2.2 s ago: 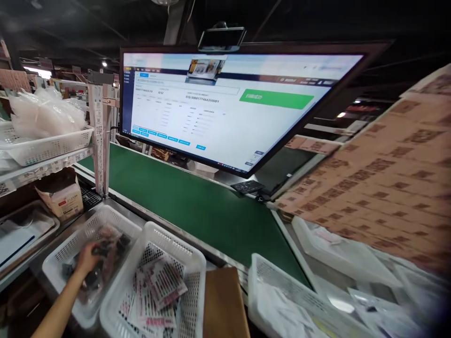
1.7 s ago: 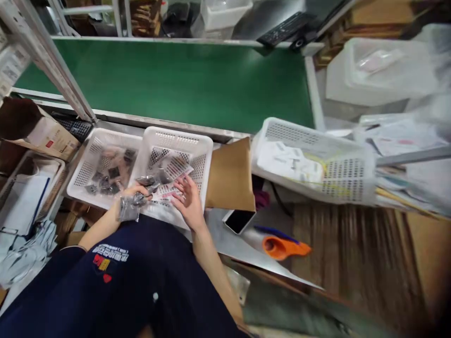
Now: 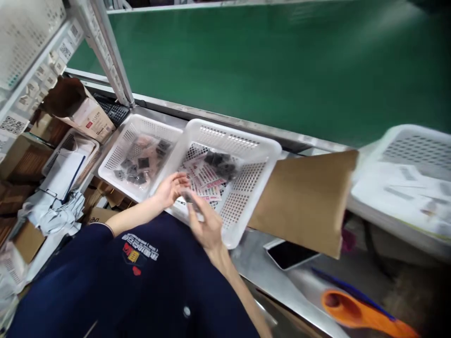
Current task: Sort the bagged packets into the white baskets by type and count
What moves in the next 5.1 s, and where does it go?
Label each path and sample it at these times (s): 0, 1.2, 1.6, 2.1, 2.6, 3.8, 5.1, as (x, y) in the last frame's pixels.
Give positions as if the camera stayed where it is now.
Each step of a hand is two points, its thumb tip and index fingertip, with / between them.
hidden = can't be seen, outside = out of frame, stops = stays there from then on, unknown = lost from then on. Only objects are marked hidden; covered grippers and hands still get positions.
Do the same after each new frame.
bunch of pink and black packets: (137, 169) (137, 170) (175, 194) (175, 204) (173, 211) hidden hidden
bunch of bagged black parts: hidden hidden (134, 170) (134, 170) (134, 170) (122, 165) (187, 189)
right hand: (186, 206)/(186, 190) (180, 187)/(190, 166) (214, 181)/(215, 190) (196, 191)/(197, 193) (179, 207)/(182, 184) (220, 207)/(228, 195) (191, 191)/(198, 174)

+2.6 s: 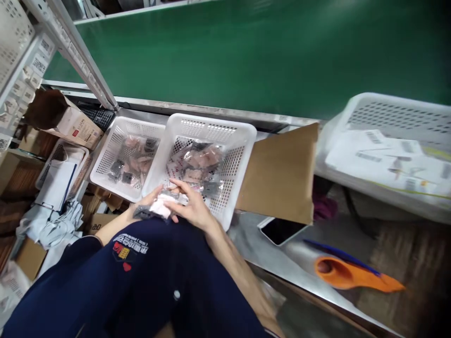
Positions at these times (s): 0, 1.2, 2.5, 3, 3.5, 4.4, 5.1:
bunch of bagged black parts: (121, 173) (113, 169) (169, 182) (157, 186) hidden hidden hidden
bunch of bagged pink parts: hidden (135, 169) (135, 169) (135, 169) hidden hidden (223, 180)
right hand: (167, 201)/(170, 179) (207, 196)/(215, 183) (177, 184)/(183, 167) (179, 182)/(196, 161) (210, 188)/(230, 175) (195, 196)/(199, 186) (218, 180)/(225, 170)

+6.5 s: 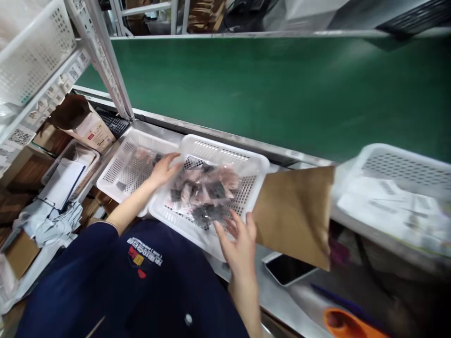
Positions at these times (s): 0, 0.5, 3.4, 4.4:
white perforated plastic basket: (210, 192) (210, 192) (208, 198) (229, 88)
flattened brown cardboard box: (295, 213) (295, 213) outside (299, 63)
bunch of pink and black packets: (148, 157) (150, 151) (204, 211) hidden
left hand: (177, 165)/(178, 157) (155, 149)/(158, 147) (172, 216)/(169, 221) unknown
right hand: (215, 221)/(227, 209) (217, 221)/(227, 211) (385, 332)/outside (290, 280)/(282, 273)

